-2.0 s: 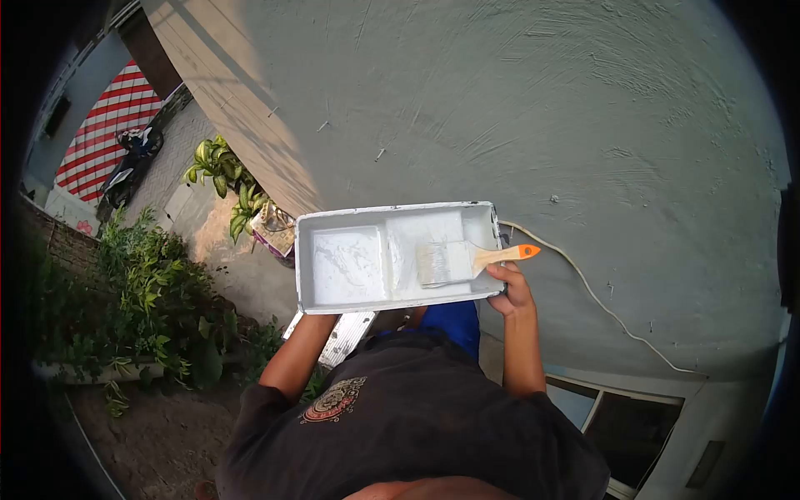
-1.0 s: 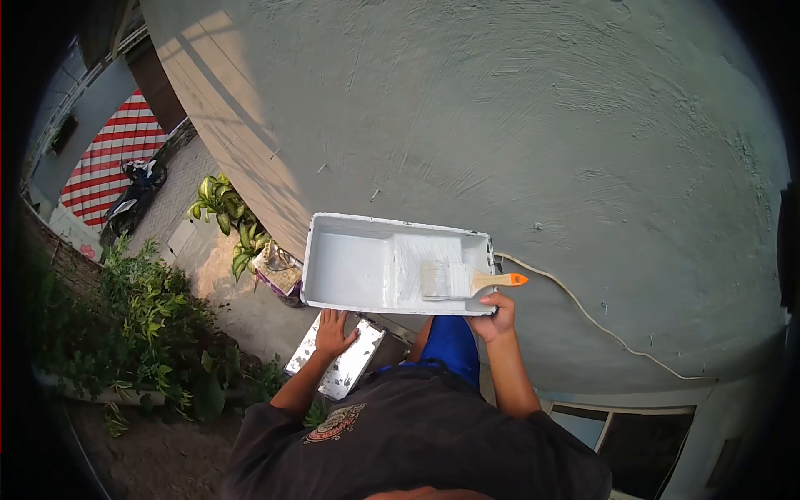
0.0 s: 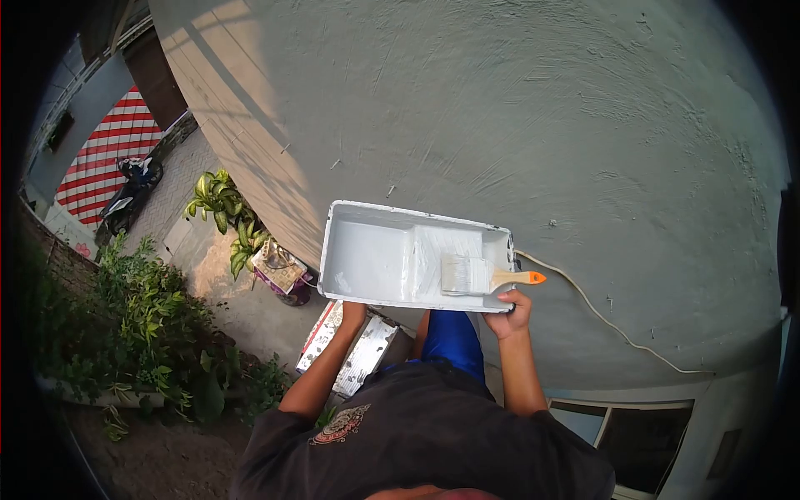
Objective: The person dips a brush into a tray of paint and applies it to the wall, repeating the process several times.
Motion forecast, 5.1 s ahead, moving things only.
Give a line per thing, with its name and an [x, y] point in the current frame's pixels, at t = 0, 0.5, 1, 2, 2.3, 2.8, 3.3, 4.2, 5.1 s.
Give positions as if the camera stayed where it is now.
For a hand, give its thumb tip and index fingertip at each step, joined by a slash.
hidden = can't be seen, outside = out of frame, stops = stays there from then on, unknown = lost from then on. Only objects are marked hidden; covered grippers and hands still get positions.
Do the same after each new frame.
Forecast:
white plastic paint tray: [416, 256] [423, 264] [431, 274] [441, 289] [449, 289] [443, 266] [443, 263] hidden [443, 269]
paintbrush with orange-tipped wooden handle: [490, 276] [498, 277] [509, 279] [427, 272] [483, 265] [522, 226] [487, 94] [444, 147] [528, 31]
left hand: [368, 285]/[363, 274] [325, 259]/[376, 246] [340, 264]/[390, 252] [369, 274]/[417, 261] [375, 277]/[419, 265] [374, 272]/[405, 257] [360, 260]/[406, 244] unknown
right hand: [503, 296]/[489, 264] [513, 296]/[499, 265] [538, 270]/[538, 246] [422, 266]/[430, 268] [493, 247]/[488, 254] [561, 215]/[545, 216] [487, 121]/[483, 110] [452, 153]/[452, 148] [499, 29]/[499, 23]

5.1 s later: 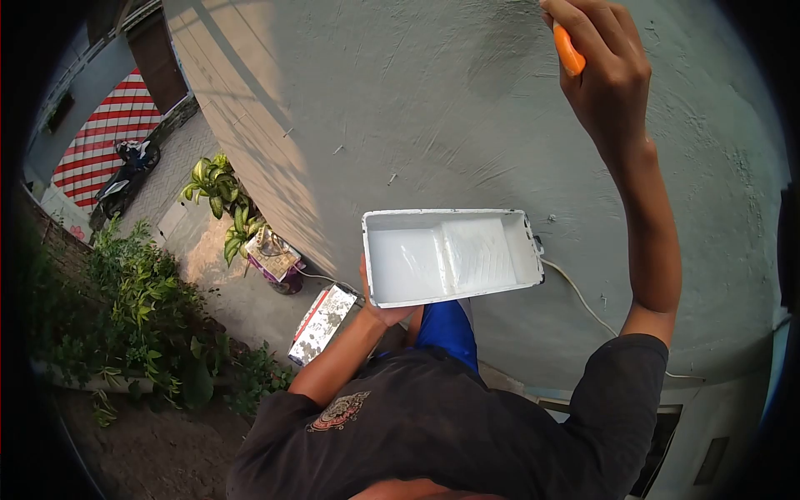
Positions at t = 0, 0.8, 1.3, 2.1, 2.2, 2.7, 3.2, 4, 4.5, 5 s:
white plastic paint tray: [451, 256] [452, 253] [461, 255] [446, 243] stops
paintbrush with orange-tipped wooden handle: [561, 31] [473, 121] [549, 49] [499, 243] stops
left hand: [368, 246]/[415, 231] [369, 245]/[417, 231] [378, 240]/[426, 228] [377, 245]/[413, 235] [373, 246]/[409, 234] [373, 244]/[407, 232] [374, 238]/[405, 229] [378, 239]/[411, 226] [362, 241]/[404, 223] [384, 259]/[409, 242]
right hand: [535, 26]/[536, 20] [480, 141]/[469, 134] [548, 79]/[537, 66] [542, 236]/[555, 219] [547, 244]/[559, 228] [583, 262]/[583, 253] [662, 382]/[600, 441] [603, 351]/[687, 427] [521, 442]/[457, 424] [553, 287]/[564, 250]

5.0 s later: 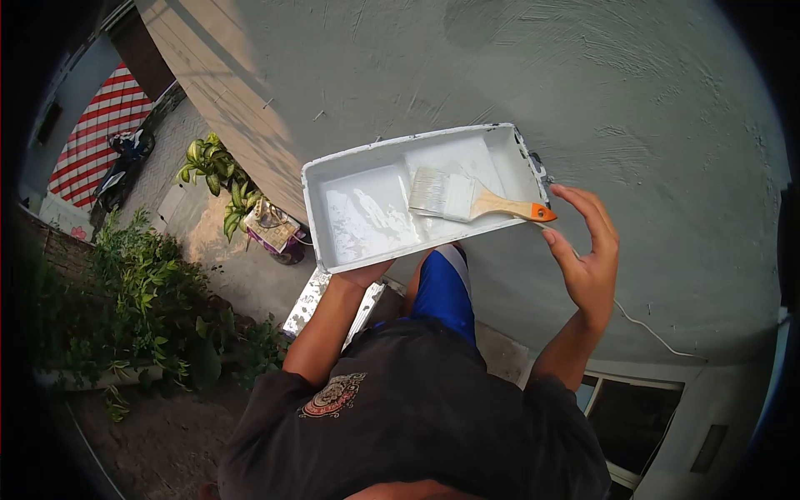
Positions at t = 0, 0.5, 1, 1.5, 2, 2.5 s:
white plastic paint tray: [422, 194] [423, 199] [433, 209] [445, 222] [438, 210] [450, 178]
paintbrush with orange-tipped wooden handle: [478, 200] [486, 190] [481, 167] [422, 197] [497, 176] [543, 151]
left hand: [353, 217]/[381, 198] [349, 215]/[380, 199] [337, 210]/[387, 191] [349, 220]/[394, 201] [363, 225]/[401, 206] [347, 193]/[409, 167]
right hand: [538, 247]/[552, 202] [538, 200]/[534, 179] [518, 131]/[511, 126] [419, 165]/[430, 160] [532, 140]/[534, 135] [578, 122]/[592, 115]

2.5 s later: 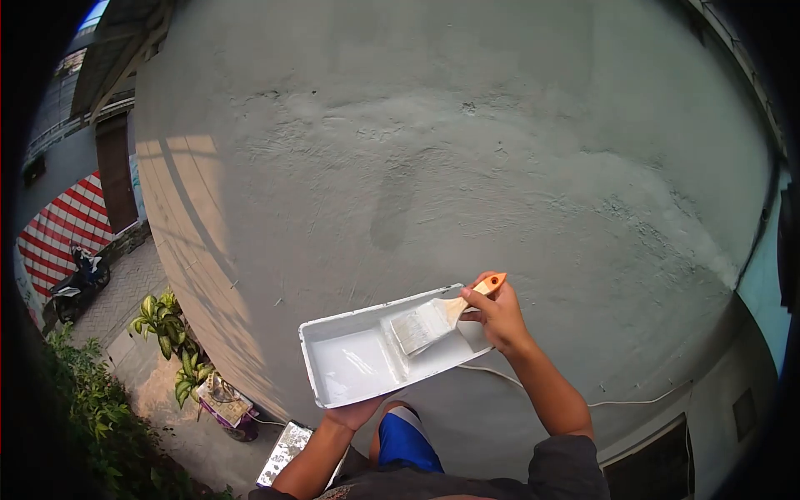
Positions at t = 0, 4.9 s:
paintbrush with orange-tipped wooden handle: [448, 312] outside
right hand: [464, 289]/[473, 280] outside

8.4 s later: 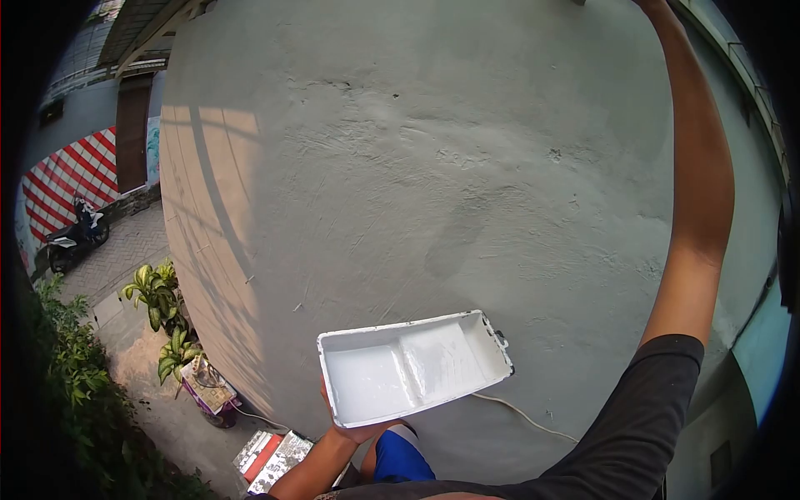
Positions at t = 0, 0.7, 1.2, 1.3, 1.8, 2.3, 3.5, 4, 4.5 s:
white plastic paint tray: hidden hidden [419, 379] [419, 383] [419, 391] [418, 392] hidden [458, 362] [449, 358]
paintbrush with orange-tipped wooden handle: [580, 2] [505, 101] [469, 335] [464, 344] [416, 372] [452, 351] hidden [611, 32] hidden
right hand: outside [501, 94]/[509, 93] [479, 320]/[483, 314] [475, 326]/[478, 323] [415, 361]/[418, 356] [466, 331]/[466, 327] unknown

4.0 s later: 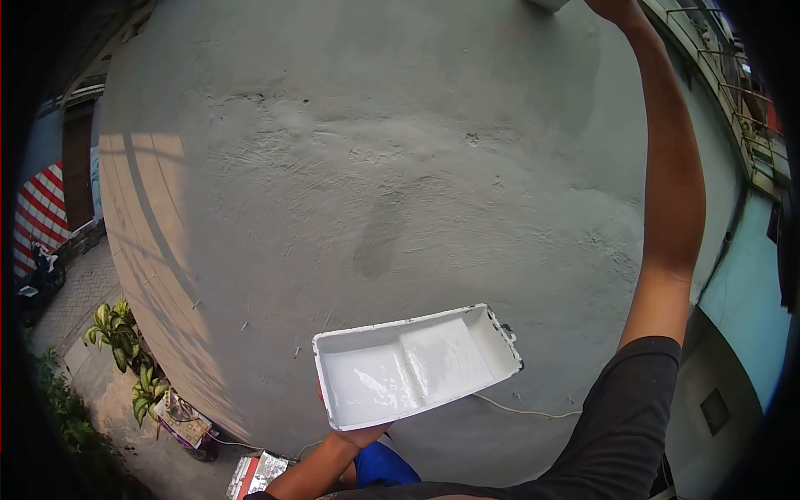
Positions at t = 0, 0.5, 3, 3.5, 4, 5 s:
white plastic paint tray: [415, 365] [406, 362] hidden hidden [389, 368] [399, 373]
paintbrush with orange-tipped wooden handle: [551, 4] hidden outside [504, 2] [536, 36] [512, 11]
right hand: outside outside outside outside [539, 29]/[544, 26] outside

